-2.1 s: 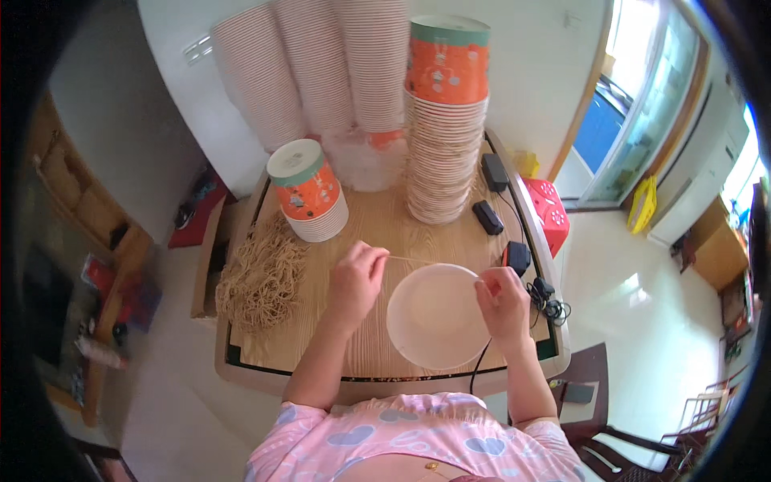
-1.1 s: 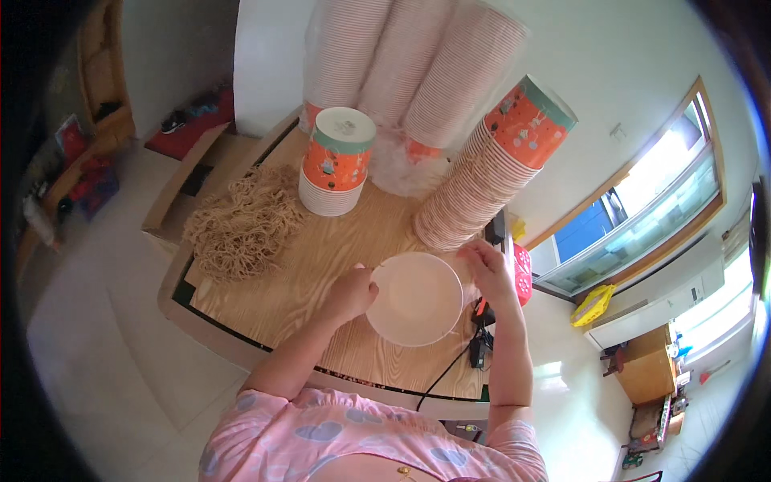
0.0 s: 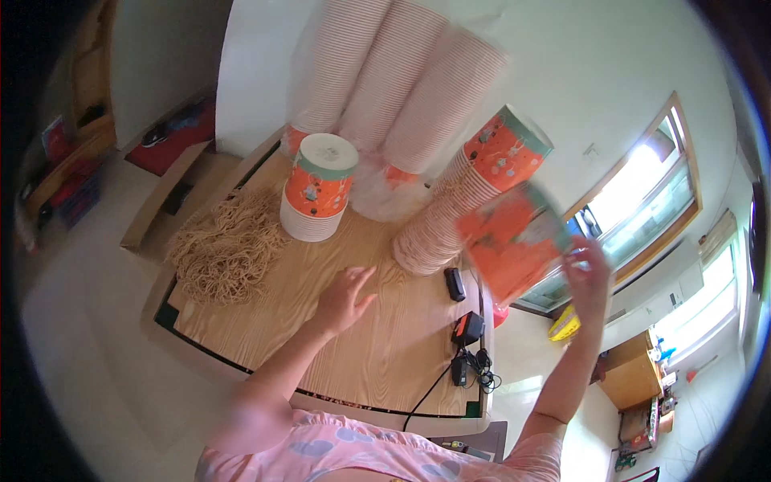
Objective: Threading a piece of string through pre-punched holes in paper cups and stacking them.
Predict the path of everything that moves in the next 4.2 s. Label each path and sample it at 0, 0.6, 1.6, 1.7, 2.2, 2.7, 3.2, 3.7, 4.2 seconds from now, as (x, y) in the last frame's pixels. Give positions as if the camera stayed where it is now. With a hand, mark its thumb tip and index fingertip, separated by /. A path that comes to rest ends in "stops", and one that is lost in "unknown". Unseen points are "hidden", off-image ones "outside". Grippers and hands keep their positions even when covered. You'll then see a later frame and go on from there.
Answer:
orange and green paper cup: (516, 243) (553, 115) (521, 139) (522, 140) (518, 145) (517, 146) (517, 150) (515, 150) (509, 147)
left hand: (374, 299)/(376, 273) (358, 308)/(358, 303) stops
right hand: (568, 257)/(571, 243) (596, 131)/(595, 118) (568, 144)/(564, 130) (567, 145)/(564, 131) (564, 153)/(561, 138) (564, 153)/(562, 139) (559, 162)/(557, 141) (561, 176)/(558, 137) (538, 174)/(544, 142)

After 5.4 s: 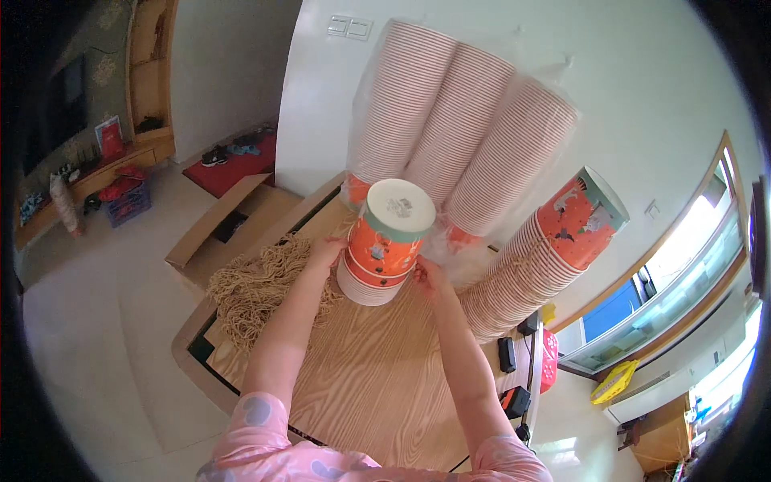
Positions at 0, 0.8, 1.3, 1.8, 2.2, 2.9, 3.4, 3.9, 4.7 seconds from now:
orange and green paper cup: (390, 229) (420, 382) (427, 388) stops
piece of tan string: hidden hidden hidden hidden (303, 208) (399, 429) (417, 438) (424, 432) (435, 432)
left hand: (346, 242)/(346, 245) (295, 290)/(295, 288) (303, 255)/(300, 253) (319, 248)/(312, 243) (345, 71)/(348, 80) (386, 426)/(384, 424) (426, 450)/(437, 425) (420, 434)/(419, 431) (427, 435)/(432, 430)
right hand: (417, 255)/(418, 261) (454, 413)/(451, 408) (469, 425)/(462, 417) (481, 435)/(480, 431) (479, 434)/(479, 430) (415, 441)/(415, 433) (425, 436)/(427, 432) (430, 432)/(432, 433) (436, 435)/(440, 434)

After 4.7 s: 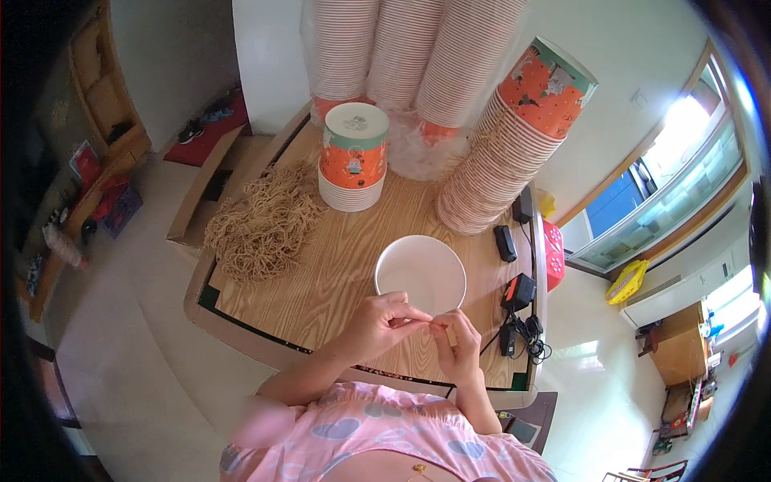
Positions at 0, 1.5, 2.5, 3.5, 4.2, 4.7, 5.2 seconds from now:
orange and green paper cup: (420, 276) (420, 284) (405, 286) stops
piece of tan string: (430, 322) (395, 269) (387, 273) (450, 282) (378, 273) stops
left hand: (422, 326)/(426, 319) (444, 263)/(444, 265) (437, 277)/(435, 278) (446, 283)/(445, 280) (436, 272)/(433, 273) stops
right hand: (433, 326)/(435, 324) (466, 269)/(460, 261) (458, 284)/(455, 277) (456, 284)/(451, 289) (455, 274)/(451, 269) (451, 276)/(446, 270) (450, 277)/(445, 271)

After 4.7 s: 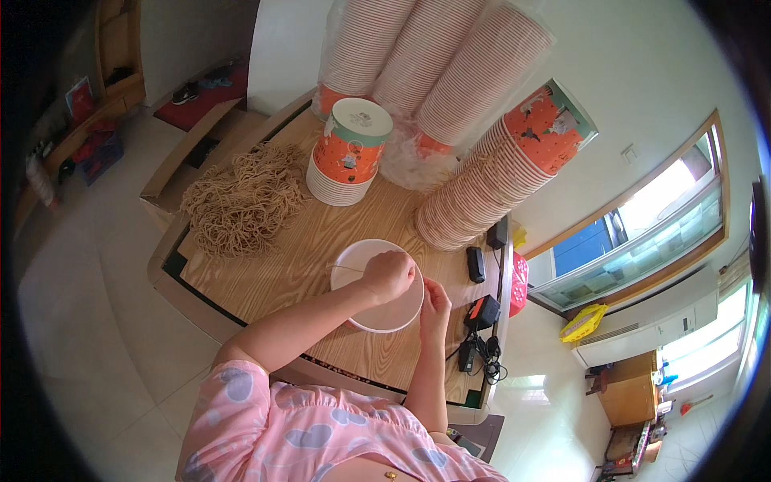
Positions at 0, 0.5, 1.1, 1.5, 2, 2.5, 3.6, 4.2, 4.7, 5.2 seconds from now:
orange and green paper cup: (377, 287) (377, 287) (375, 285) (369, 293) (403, 338) (401, 352) (399, 356) (392, 353) stops
piece of tan string: (352, 269) (354, 270) (355, 268) (417, 268) (405, 283) (345, 284) (342, 273) stops
left hand: (410, 277)/(406, 278) (410, 280)/(407, 281) (411, 280)/(409, 279) (406, 271)/(407, 266) (408, 290)/(401, 285) (397, 300)/(392, 302) (393, 295)/(390, 296) (397, 302)/(393, 302) (395, 299)/(395, 304) (394, 292)/(396, 295)
right hand: (423, 287)/(419, 280) (421, 287)/(418, 281) (420, 284)/(417, 280) (431, 285)/(429, 286) (414, 283)/(415, 282) (409, 295)/(409, 288) (398, 322)/(395, 310) (405, 305)/(405, 300) (404, 301)/(406, 296) (402, 299)/(403, 294)

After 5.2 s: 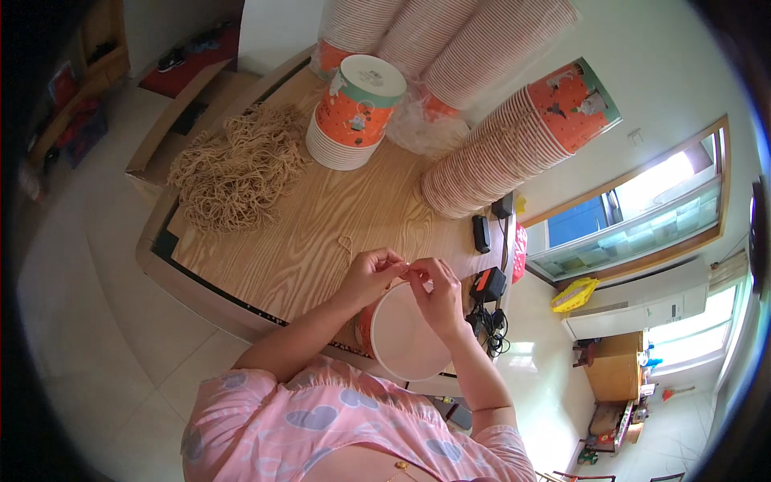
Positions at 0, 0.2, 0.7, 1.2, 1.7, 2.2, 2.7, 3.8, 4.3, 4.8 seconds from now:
left hand: (405, 265)/(407, 268) (406, 269)/(407, 272) (402, 269)/(400, 271) (404, 267)/(401, 270) (411, 266)/(411, 266) (418, 269)/(416, 270) (416, 274)/(413, 272) (409, 276)/(403, 273) (415, 275)/(415, 273) (418, 275)/(419, 273)
right hand: (414, 274)/(416, 269) (416, 276)/(418, 270) (420, 275)/(416, 272) (410, 278)/(412, 272) (422, 274)/(422, 269) (429, 273)/(429, 270) (435, 270)/(433, 269) (418, 280)/(419, 273) (425, 275)/(427, 273) (429, 272)/(430, 268)

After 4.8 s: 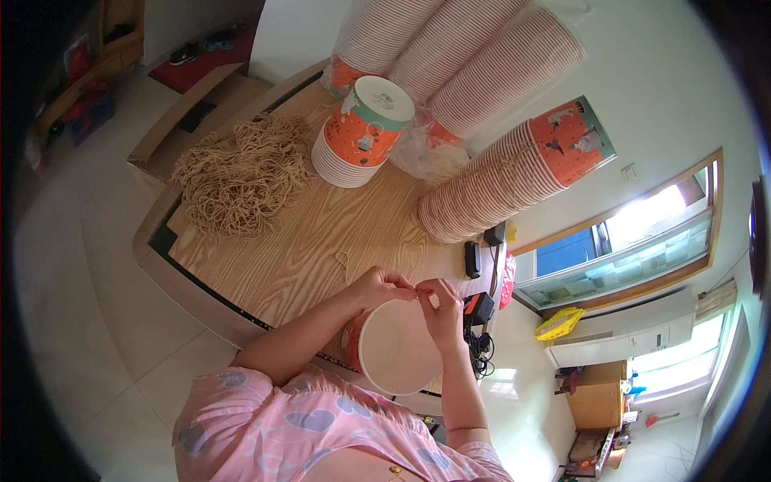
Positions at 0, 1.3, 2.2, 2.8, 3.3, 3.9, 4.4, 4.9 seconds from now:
piece of tan string: (345, 268) (344, 267) (347, 266) (346, 266) (345, 266) (348, 267) (353, 267) (406, 294)
left hand: (412, 295)/(412, 293) (407, 290)/(407, 291) (408, 297)/(407, 295) (407, 295)/(408, 295) (406, 293)/(408, 294) (407, 301)/(407, 297) (398, 302)/(396, 297) (390, 299)/(387, 296)
right hand: (423, 293)/(423, 289) (417, 299)/(418, 294) (416, 300)/(426, 295) (417, 300)/(425, 295) (419, 301)/(418, 295) (417, 307)/(419, 300) (403, 299)/(399, 303) (421, 291)/(418, 287)

